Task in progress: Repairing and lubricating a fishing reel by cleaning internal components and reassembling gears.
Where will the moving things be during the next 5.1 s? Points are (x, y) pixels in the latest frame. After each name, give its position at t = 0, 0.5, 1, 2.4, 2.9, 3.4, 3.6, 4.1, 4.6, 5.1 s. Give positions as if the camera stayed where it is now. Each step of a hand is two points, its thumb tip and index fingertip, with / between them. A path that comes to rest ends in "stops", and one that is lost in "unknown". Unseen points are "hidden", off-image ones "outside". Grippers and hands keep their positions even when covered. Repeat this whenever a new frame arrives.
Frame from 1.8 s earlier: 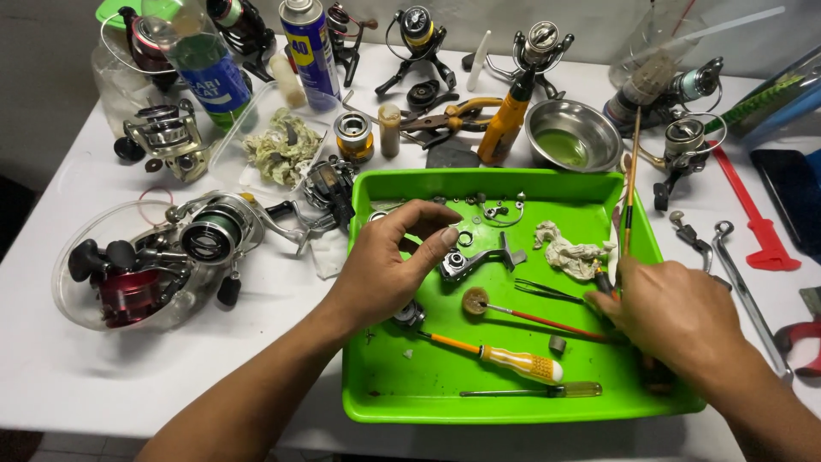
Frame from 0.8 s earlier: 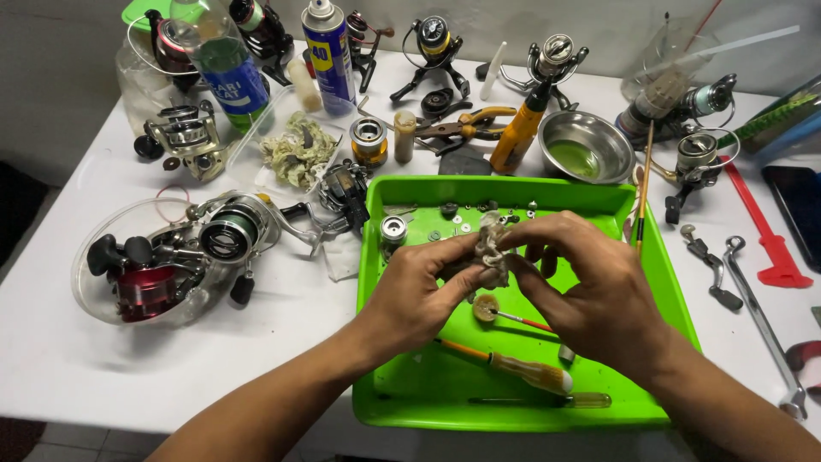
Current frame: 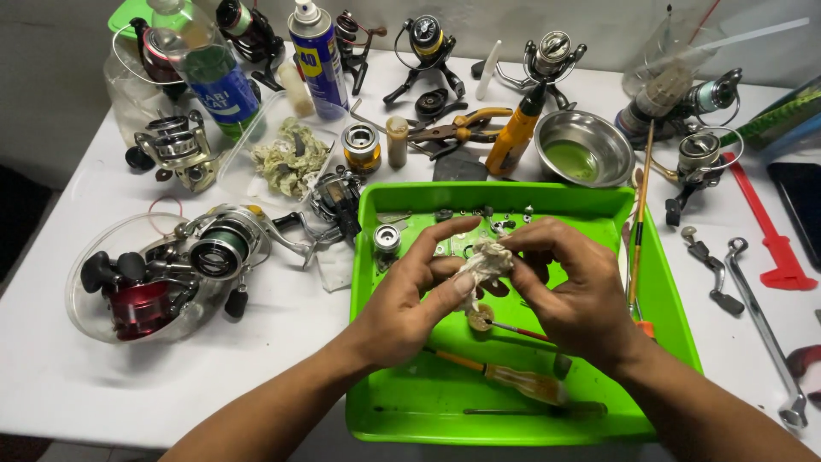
crumpled white cleaning rag: (485, 266) (456, 264) (455, 278) (567, 227) stops
grey fishing reel body: hidden hidden hidden (455, 270) (458, 268) (408, 208) (409, 209) (396, 206) stops
left hand: (473, 282)/(481, 227) (456, 272)/(466, 255) (472, 284)/(466, 289) (423, 223)/(425, 230) (460, 253)/(475, 247) (392, 208)/(411, 179) (390, 210)/(410, 180) (380, 205)/(398, 179) stops
right hand: (501, 263)/(504, 250) (481, 292)/(475, 268) (467, 303)/(464, 261) (482, 271)/(478, 263) (499, 259)/(482, 253) (509, 240)/(503, 223) (507, 251)/(499, 238) (456, 370)/(469, 355) (394, 348)/(386, 339) (415, 360)/(411, 343)

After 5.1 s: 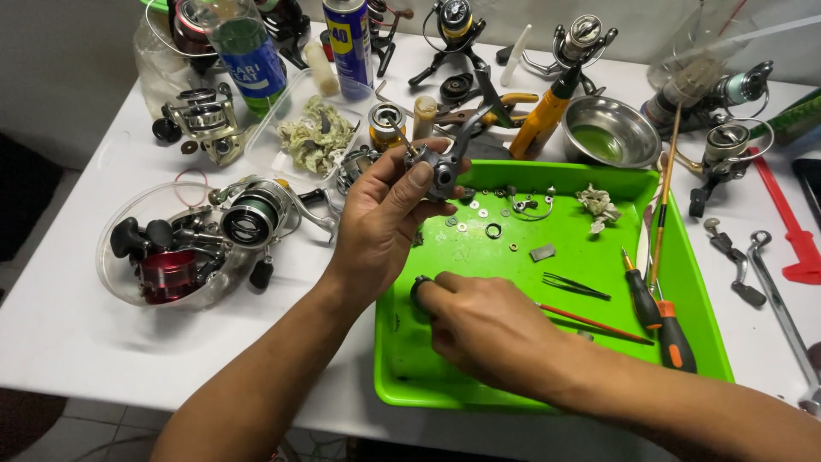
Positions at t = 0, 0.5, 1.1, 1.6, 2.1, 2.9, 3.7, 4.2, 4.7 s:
crumpled white cleaning rag: (597, 205) (597, 205) (597, 205) (597, 205) (597, 205) (597, 205) (597, 205) (611, 207) (632, 271)
grey fishing reel body: (440, 171) (495, 221) (499, 223) (496, 221) (478, 213) (452, 238) (459, 267) (463, 265) (454, 241)
left hand: (424, 171)/(441, 146) (478, 225)/(497, 198) (482, 227)/(499, 203) (482, 219)/(496, 197) (477, 224)/(458, 204) (460, 236)/(452, 222) (455, 239)/(446, 231) (467, 224)/(459, 211) (601, 287)/(582, 263)
right hand: (442, 332)/(439, 314) (502, 316)/(502, 311) (521, 279)/(511, 300) (512, 292)/(486, 281) (560, 261)/(546, 248) (587, 248)/(577, 240) (767, 182)/(764, 177) (611, 228)/(604, 195) (618, 287)/(623, 265)

